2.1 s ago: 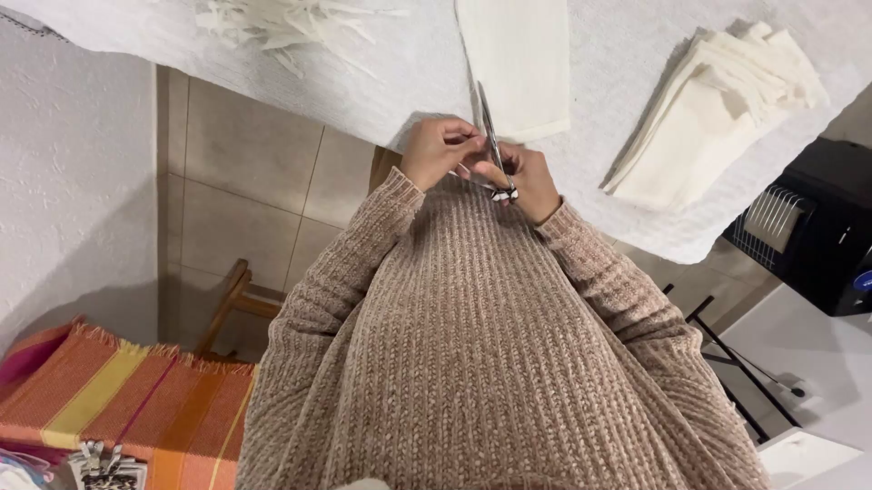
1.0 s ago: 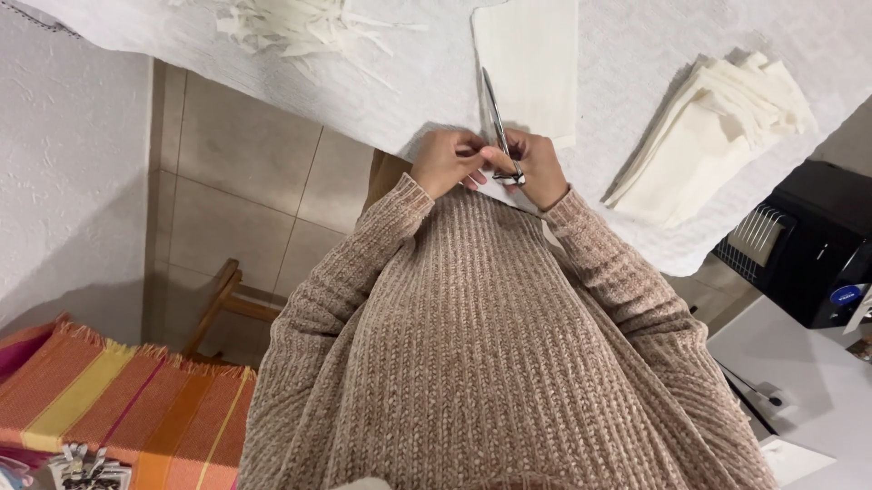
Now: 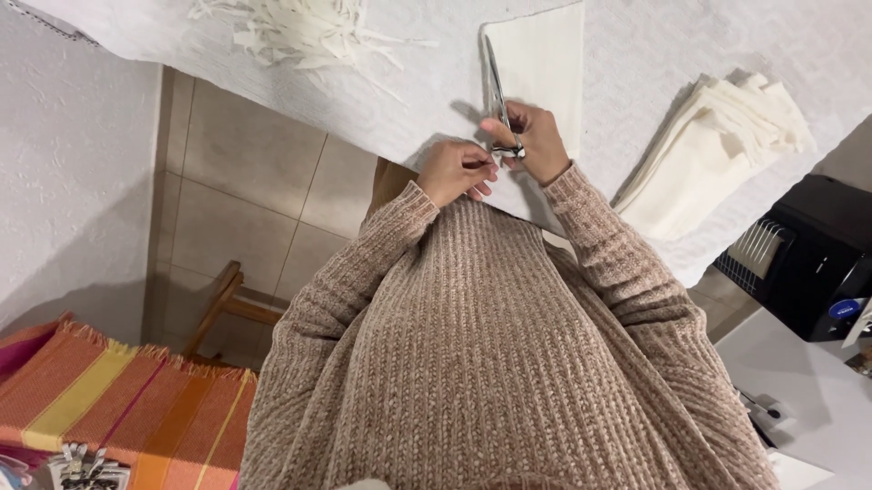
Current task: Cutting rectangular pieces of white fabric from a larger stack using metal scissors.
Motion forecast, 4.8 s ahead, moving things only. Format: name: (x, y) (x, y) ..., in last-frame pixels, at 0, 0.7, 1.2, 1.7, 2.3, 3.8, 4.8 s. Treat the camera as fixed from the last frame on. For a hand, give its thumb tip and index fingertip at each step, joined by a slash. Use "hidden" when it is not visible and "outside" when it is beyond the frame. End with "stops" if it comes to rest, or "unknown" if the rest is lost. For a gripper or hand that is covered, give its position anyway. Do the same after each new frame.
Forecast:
metal scissors: (500, 98) (499, 76) (575, 60) (613, 58) (608, 92) stops
white rectangular fabric piece: (540, 82) (543, 79) (535, 76) (535, 76) (535, 76) outside outside
left hand: (489, 170)/(491, 165) (493, 177)/(494, 171) (385, 88)/(381, 86) (470, 87)/(480, 90) (346, 30)/(348, 20) outside (667, 108)/(720, 62)
right hand: (480, 118)/(500, 133) (481, 105)/(484, 111) (540, 75)/(554, 80) (612, 110)/(615, 74) (537, 117)/(560, 114) outside (718, 167)/(735, 171)

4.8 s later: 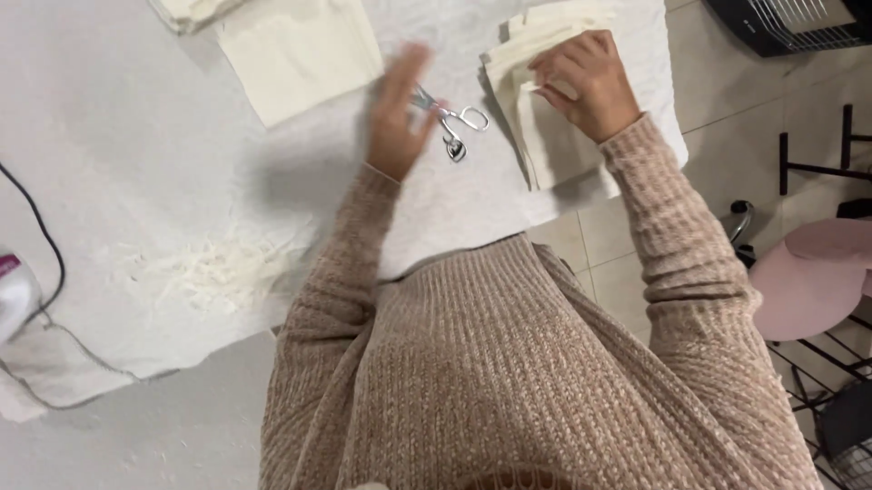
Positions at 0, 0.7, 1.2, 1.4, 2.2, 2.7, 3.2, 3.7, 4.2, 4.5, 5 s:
metal scissors: (439, 110) (439, 110) (439, 110) (439, 110) (413, 170) (429, 166) (428, 174) (441, 166) (436, 211) (406, 254) (375, 265)
white rectangular fabric piece: (556, 122) (389, 211) (377, 190) (376, 190) (365, 190) (364, 201) (373, 194) (360, 164) (359, 182) stops
left hand: (445, 95)/(426, 49) (351, 198)/(344, 200) (346, 201)/(332, 187) (343, 193)/(327, 186) (399, 237)/(400, 234) (347, 226)/(352, 223) (333, 165)/(320, 166) (326, 222)/(333, 221) (352, 246)/(347, 240) (354, 251)/(348, 247) (352, 252)/(351, 249)
right hand: (538, 83)/(543, 81) (447, 203)/(447, 172) (407, 245)/(407, 240) (405, 246)/(407, 244) (421, 180)/(410, 183) (416, 194)/(428, 163) (423, 192)/(430, 171) (435, 152)/(434, 154) (433, 239)/(437, 223) (412, 282)/(415, 270) (378, 294)/(387, 282)

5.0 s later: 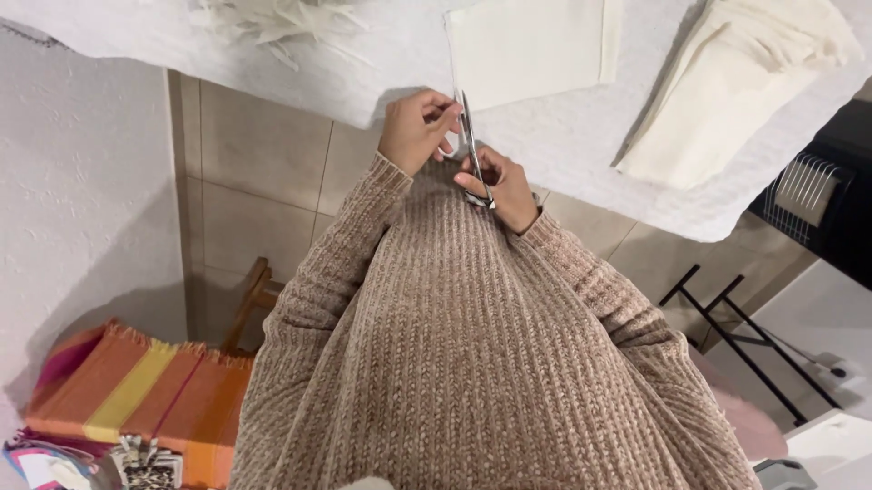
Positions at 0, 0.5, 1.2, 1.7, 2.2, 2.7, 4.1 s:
metal scissors: (471, 147) (459, 152) (456, 147) (452, 146) (452, 143) (453, 138) (449, 111)
white rectangular fabric piece: (533, 48) (521, 55) (517, 54) (512, 51) (513, 52) (512, 54) (514, 61)
left hand: (459, 115)/(457, 111) (449, 120)/(448, 117) (448, 122)/(447, 119) (441, 104)/(439, 103) (442, 110)/(440, 106) (439, 98)/(441, 97) (442, 103)/(446, 95)
right hand: (457, 181)/(466, 174) (440, 183)/(457, 185) (437, 177)/(456, 183) (434, 177)/(451, 181) (434, 174)/(453, 178) (434, 168)/(452, 175) (428, 134)/(445, 143)

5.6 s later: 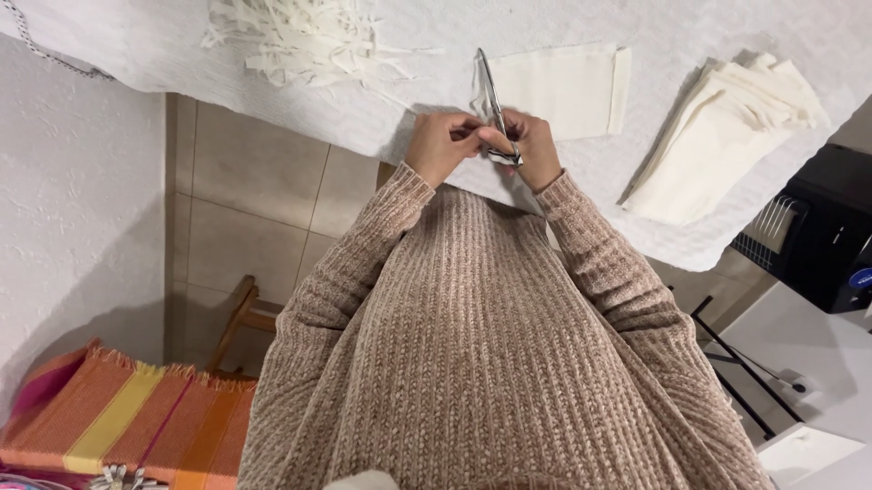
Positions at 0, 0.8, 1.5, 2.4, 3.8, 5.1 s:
metal scissors: (495, 106) (624, 87) (609, 33) (511, 184) (516, 189) (519, 168)
white rectangular fabric piece: (559, 94) (534, 79) (525, 83) (542, 94) stops
left hand: (484, 131)/(484, 129) (491, 62)/(481, 20) (475, 55)/(479, 46) (508, 106)/(525, 65) (503, 150)/(501, 147) (503, 161)/(504, 157)
right hand: (477, 129)/(492, 140) (643, 80)/(622, 92) (593, 50)/(612, 39) (511, 198)/(520, 176) (504, 209)/(512, 207) (503, 190)/(519, 197)

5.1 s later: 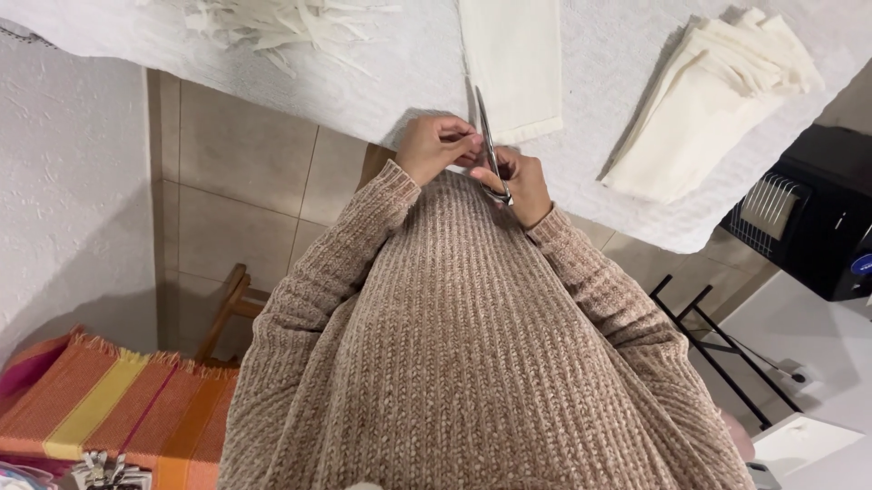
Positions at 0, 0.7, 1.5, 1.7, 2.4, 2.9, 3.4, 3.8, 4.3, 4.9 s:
metal scissors: (489, 144) (482, 131) (465, 117) (469, 115) (477, 108) (569, 86) (621, 47) (676, 11) stops
white rectangular fabric piece: (514, 61) (518, 62) (520, 63) (518, 63) (519, 62) (510, 60) (492, 57) (491, 38) outside (460, 49)
left hand: (471, 136)/(473, 132) (480, 145)/(477, 140) (469, 95)/(465, 78) (469, 87)/(467, 80) (471, 92)/(473, 87) (382, 60)/(379, 53) (486, 12)/outside outside outside (424, 25)/outside
right hand: (472, 168)/(489, 176) (472, 149)/(489, 158) (475, 143)/(472, 135) (473, 145)/(470, 136) (473, 141)/(475, 140) (533, 114)/(546, 101) (586, 80)/(589, 47) (508, 111)/(526, 91) outside (532, 45)/(554, 11)

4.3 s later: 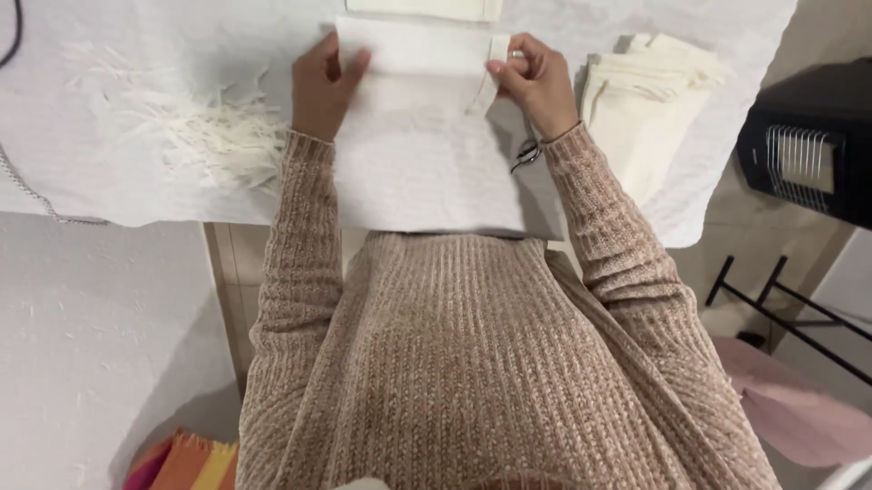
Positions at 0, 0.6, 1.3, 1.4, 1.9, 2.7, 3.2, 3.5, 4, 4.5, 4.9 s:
metal scissors: (526, 136) (526, 136) (536, 122) (553, 115) (547, 150) (541, 111) (543, 89) (543, 89) (536, 99) (555, 107) (515, 172)
white rectangular fabric piece: (420, 65) (424, 135) (445, 158) (447, 160) (453, 161) (425, 153) (421, 148) (408, 131) (414, 125) (410, 90) (404, 142)
left hand: (370, 52)/(352, 69) (392, 124)/(371, 81) (482, 120)/(478, 119) (480, 118)/(480, 113) (484, 102)/(488, 95) (396, 68)/(395, 78) (385, 126)/(372, 118) (377, 120)/(373, 111) (381, 97)/(371, 112) (400, 126)/(413, 103) (474, 227)/(474, 195)
right hand: (491, 64)/(496, 63) (482, 115)/(489, 87) (531, 131)/(546, 113) (546, 125)/(554, 119) (554, 182)/(542, 149) (546, 150)/(551, 112) (462, 122)/(457, 89) (424, 127)/(419, 97) (531, 119)/(553, 95) (548, 126)/(542, 117) (506, 183)/(504, 179)

